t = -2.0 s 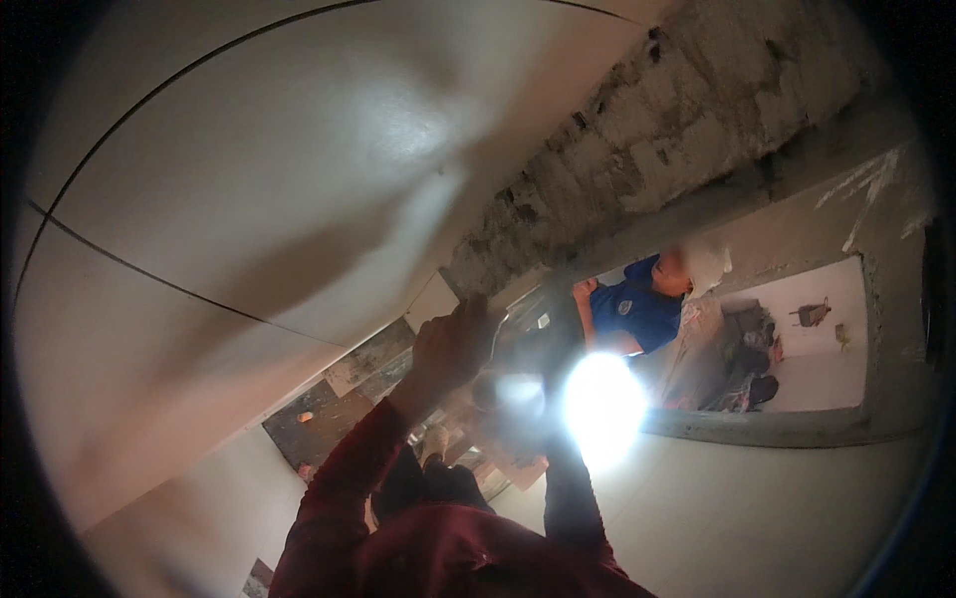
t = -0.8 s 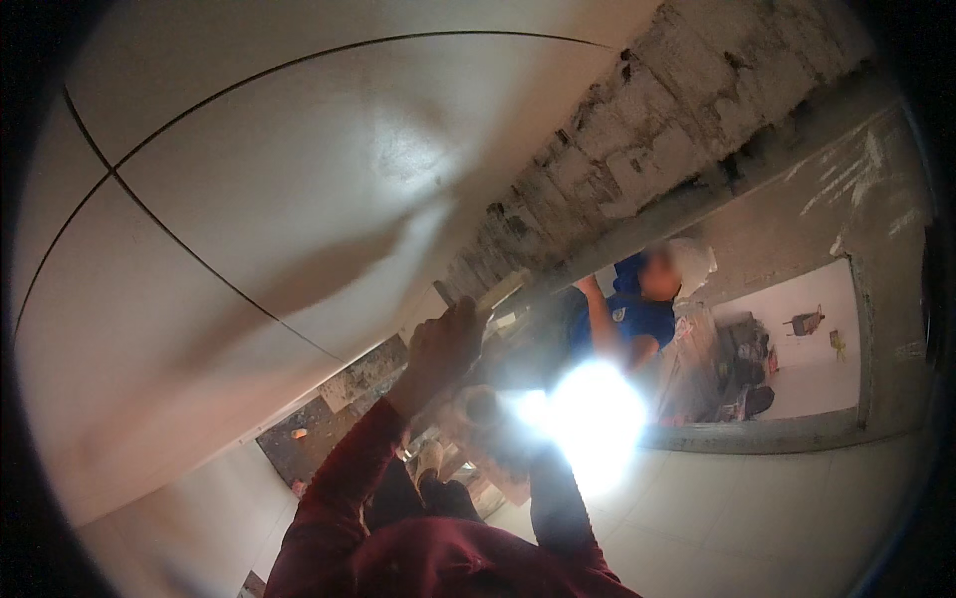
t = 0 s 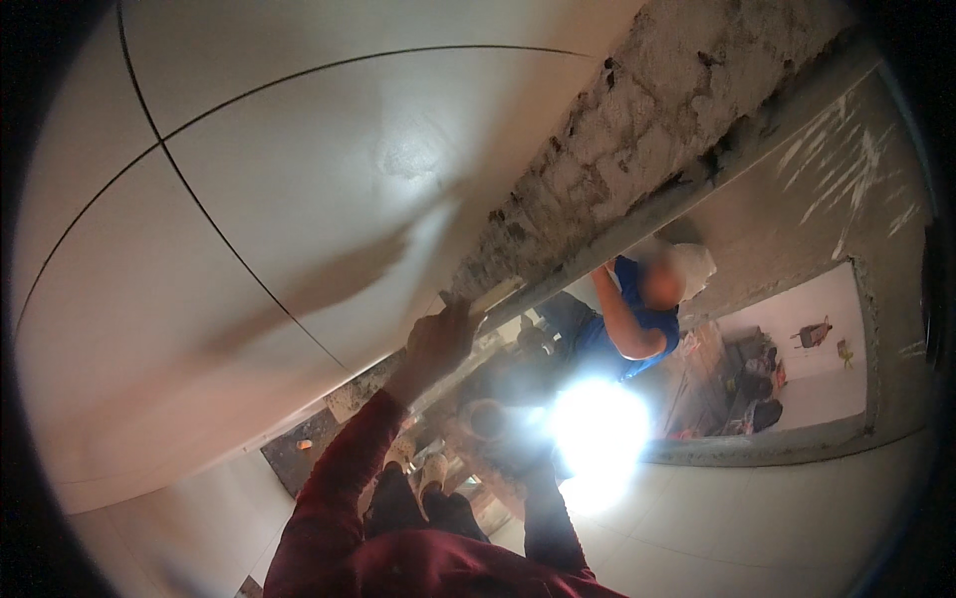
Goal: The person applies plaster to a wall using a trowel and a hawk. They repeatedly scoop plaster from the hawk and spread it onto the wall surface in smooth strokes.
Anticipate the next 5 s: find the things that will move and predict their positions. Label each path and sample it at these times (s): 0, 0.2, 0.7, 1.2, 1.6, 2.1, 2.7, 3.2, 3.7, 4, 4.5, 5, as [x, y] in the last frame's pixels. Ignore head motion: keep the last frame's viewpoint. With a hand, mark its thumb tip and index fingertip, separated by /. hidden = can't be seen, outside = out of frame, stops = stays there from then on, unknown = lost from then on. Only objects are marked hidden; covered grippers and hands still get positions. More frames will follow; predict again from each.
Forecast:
small pick with pale wooden handle: [496, 295] [490, 300] [490, 305] [476, 307] [467, 303] [462, 286] [470, 258] [460, 256] [465, 258] [481, 204] [498, 258] [426, 230]
metal-headed hammer: [532, 374] [525, 374] [518, 361] [513, 371] [492, 378] [485, 336] [486, 324] [494, 309] [499, 326] [507, 381] [509, 391] [477, 373]
left hand: [476, 317]/[464, 311] [475, 318]/[459, 311] [477, 326]/[458, 318] [464, 325]/[449, 308] [455, 319]/[442, 304] [450, 300]/[438, 292] [463, 272]/[449, 267] [453, 270]/[438, 267] [453, 283]/[447, 281] [467, 227]/[468, 233] [453, 243]/[460, 244] [418, 249]/[422, 258]
right hand: [503, 418]/[511, 398] [497, 418]/[504, 397] [496, 394]/[511, 375] [482, 395]/[500, 377] [473, 391]/[487, 376] [474, 356]/[491, 341] [472, 356]/[482, 347] [472, 326]/[485, 312] [469, 363]/[478, 339] [482, 409]/[496, 390] [477, 410]/[503, 397] [464, 393]/[493, 385]

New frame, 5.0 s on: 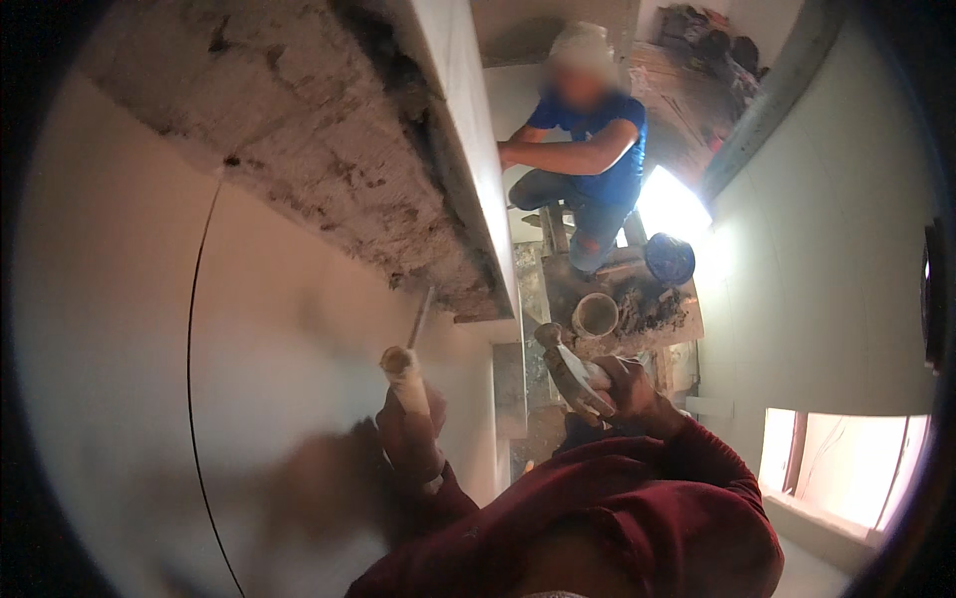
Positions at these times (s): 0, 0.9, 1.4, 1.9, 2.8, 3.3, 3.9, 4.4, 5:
small pick with pale wooden handle: [408, 383] [483, 324] [478, 317] [474, 312] [505, 320] [476, 314] [491, 297] [498, 297] [504, 303]
metal-headed hammer: [572, 374] [570, 377] [561, 351] [573, 317] [581, 341] [563, 374] [570, 324] [583, 326] [590, 344]
left hand: [427, 412]/[435, 395] [478, 350]/[473, 340] [472, 346]/[468, 342] [472, 342]/[470, 340] [509, 342]/[506, 334] [483, 340]/[480, 336] [488, 334]/[475, 340] [494, 340]/[480, 343] [511, 347]/[506, 335]
right hand: [583, 400]/[592, 364] [548, 388]/[554, 353] [545, 377]/[545, 341] [563, 354]/[558, 331] [569, 381]/[571, 352] [550, 399]/[555, 367] [563, 359]/[560, 333] [564, 356]/[562, 345] [586, 367]/[578, 356]

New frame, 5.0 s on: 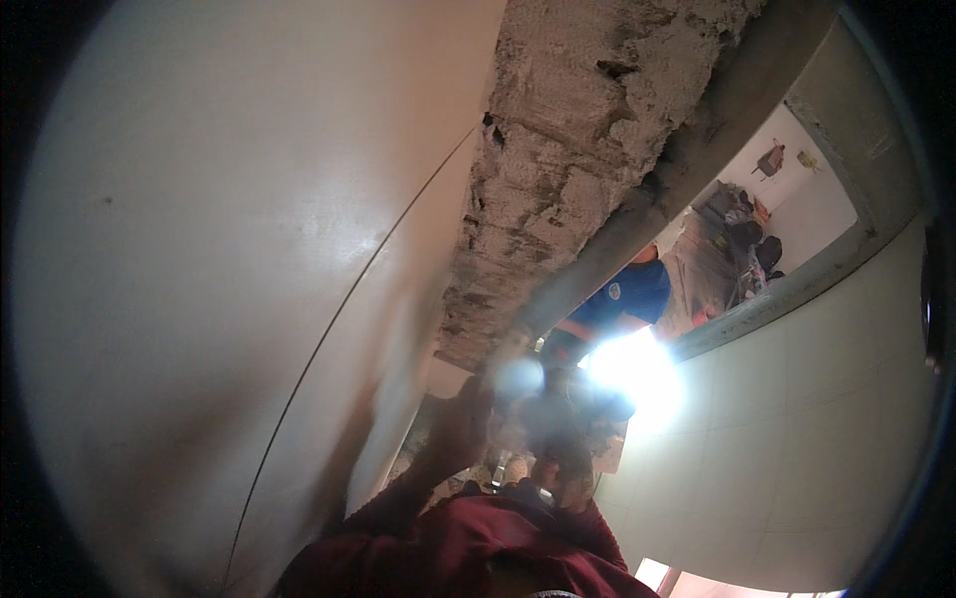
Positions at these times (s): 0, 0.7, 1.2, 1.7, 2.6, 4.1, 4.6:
metal-headed hammer: [556, 426] [555, 382] [557, 383] [553, 383] [553, 437] [563, 425] [542, 402]
left hand: [491, 396]/[489, 384] [482, 380]/[475, 376] [483, 378]/[471, 361] [481, 379]/[471, 350] [491, 399]/[486, 389] [482, 390]/[477, 388] [474, 387]/[471, 386]
right hand: [543, 444]/[540, 432] [532, 429]/[536, 408] [539, 424]/[540, 401] [536, 424]/[540, 402] [549, 460]/[550, 445] [532, 447]/[544, 427] [517, 428]/[524, 415]

